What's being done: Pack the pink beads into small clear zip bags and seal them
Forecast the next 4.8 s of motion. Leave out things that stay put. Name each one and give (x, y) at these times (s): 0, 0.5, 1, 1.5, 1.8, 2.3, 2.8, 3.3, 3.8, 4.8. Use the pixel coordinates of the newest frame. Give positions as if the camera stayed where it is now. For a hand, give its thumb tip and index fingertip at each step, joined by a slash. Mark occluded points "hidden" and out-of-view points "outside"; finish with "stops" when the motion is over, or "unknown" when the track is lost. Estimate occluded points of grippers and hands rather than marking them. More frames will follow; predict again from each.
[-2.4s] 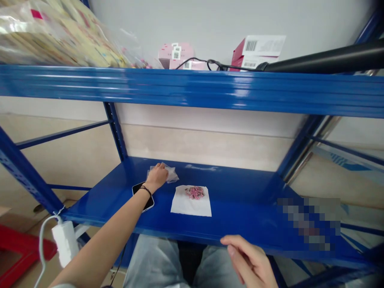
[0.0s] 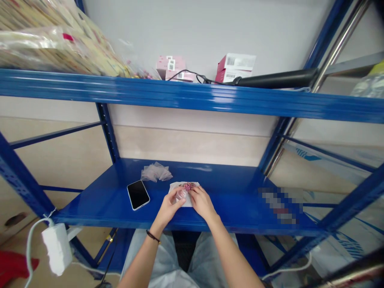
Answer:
right hand: (192, 196)/(187, 193) (192, 193)/(188, 193) (193, 195)/(187, 192) (192, 195)/(187, 192) (192, 193)/(188, 193) (192, 192)/(188, 192) (193, 185)/(190, 188) (195, 181)/(190, 181) (196, 191)/(190, 189) (196, 193)/(190, 190)

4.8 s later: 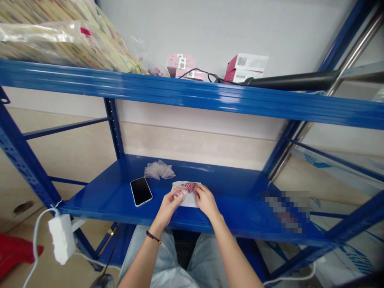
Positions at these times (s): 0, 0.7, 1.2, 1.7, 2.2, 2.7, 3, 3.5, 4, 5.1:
right hand: (198, 193)/(192, 190) (199, 194)/(192, 188) (198, 193)/(192, 190) (198, 192)/(193, 190) (195, 192)/(191, 192) (196, 189)/(192, 190) (196, 192)/(192, 191) (195, 190)/(190, 190) (181, 188)/(177, 192) (195, 190)/(192, 187)

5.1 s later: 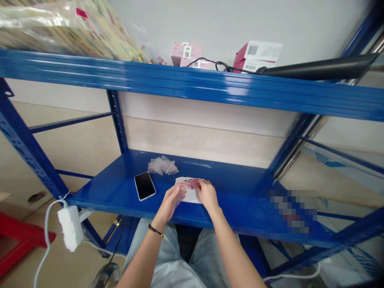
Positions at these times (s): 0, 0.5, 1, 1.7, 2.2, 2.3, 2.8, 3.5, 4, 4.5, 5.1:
small clear zip bag: (181, 192) (181, 193) (180, 191) (181, 193) (181, 205) (183, 213) (184, 247) (192, 251) (193, 227) (194, 244) (197, 245)
left hand: (181, 186)/(187, 185) (180, 185)/(186, 185) (180, 185)/(186, 184) (181, 185)/(187, 185) (182, 189)/(193, 195) (185, 195)/(194, 202) (185, 232)/(183, 245) (187, 237)/(185, 248) (194, 212)/(192, 220) (199, 226)/(197, 238) (198, 227)/(190, 240)
right hand: (199, 186)/(195, 183) (187, 181)/(184, 178) (204, 185)/(202, 187) (197, 176)/(196, 178) (190, 200)/(188, 205) (192, 205)/(191, 211) (193, 239)/(190, 233) (201, 239)/(203, 251) (203, 214)/(204, 223) (199, 226)/(202, 236) (201, 225)/(211, 237)

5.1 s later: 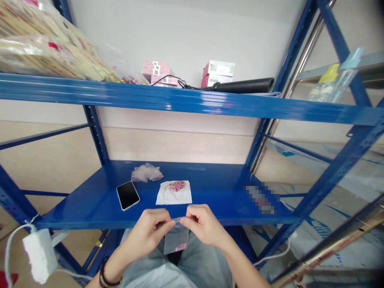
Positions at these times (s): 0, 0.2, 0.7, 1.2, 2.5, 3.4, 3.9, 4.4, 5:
small clear zip bag: (176, 238) (183, 226) (205, 179) (208, 179) stops
small clear zip bag: hidden hidden hidden (169, 184) (166, 226) (164, 189) stops
left hand: (176, 222)/(170, 235) (176, 215)/(169, 230) (155, 173)/(156, 171) (167, 181)/(172, 177) (172, 244)/(177, 215) (168, 189)/(169, 185) stops
right hand: (180, 220)/(190, 229) (186, 213)/(195, 223) (205, 173)/(209, 174) (199, 184)/(192, 179) (181, 238)/(170, 238) (178, 191)/(172, 190) (176, 188)/(171, 188) (178, 190)/(172, 188) (174, 189)/(171, 191)

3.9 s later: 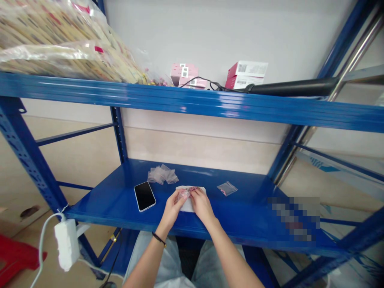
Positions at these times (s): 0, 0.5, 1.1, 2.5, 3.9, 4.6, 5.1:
right hand: (193, 195)/(187, 194) (195, 197)/(188, 194) (190, 195)/(187, 196) (194, 195)/(191, 192) (193, 191)/(190, 192) (192, 190)/(190, 193) (183, 189)/(180, 192)

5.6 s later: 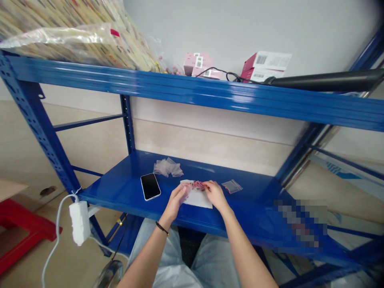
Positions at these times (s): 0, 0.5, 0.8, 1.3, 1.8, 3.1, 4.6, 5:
small clear zip bag: (185, 191) (185, 192) (182, 192) (178, 191) (170, 190) (183, 193) (186, 201) (195, 233)
left hand: (187, 187)/(191, 186) (186, 187)/(191, 187) (181, 183)/(187, 184) (173, 181)/(183, 181) (163, 181)/(173, 178) (181, 185)/(189, 185) (186, 191)/(196, 195) (193, 222)/(193, 227)
right hand: (206, 186)/(201, 185) (205, 190)/(198, 187) (205, 190)/(200, 188) (205, 190)/(200, 190) (203, 187)/(202, 189) (196, 178)/(190, 179) (195, 201)/(191, 203) (202, 226)/(198, 219)

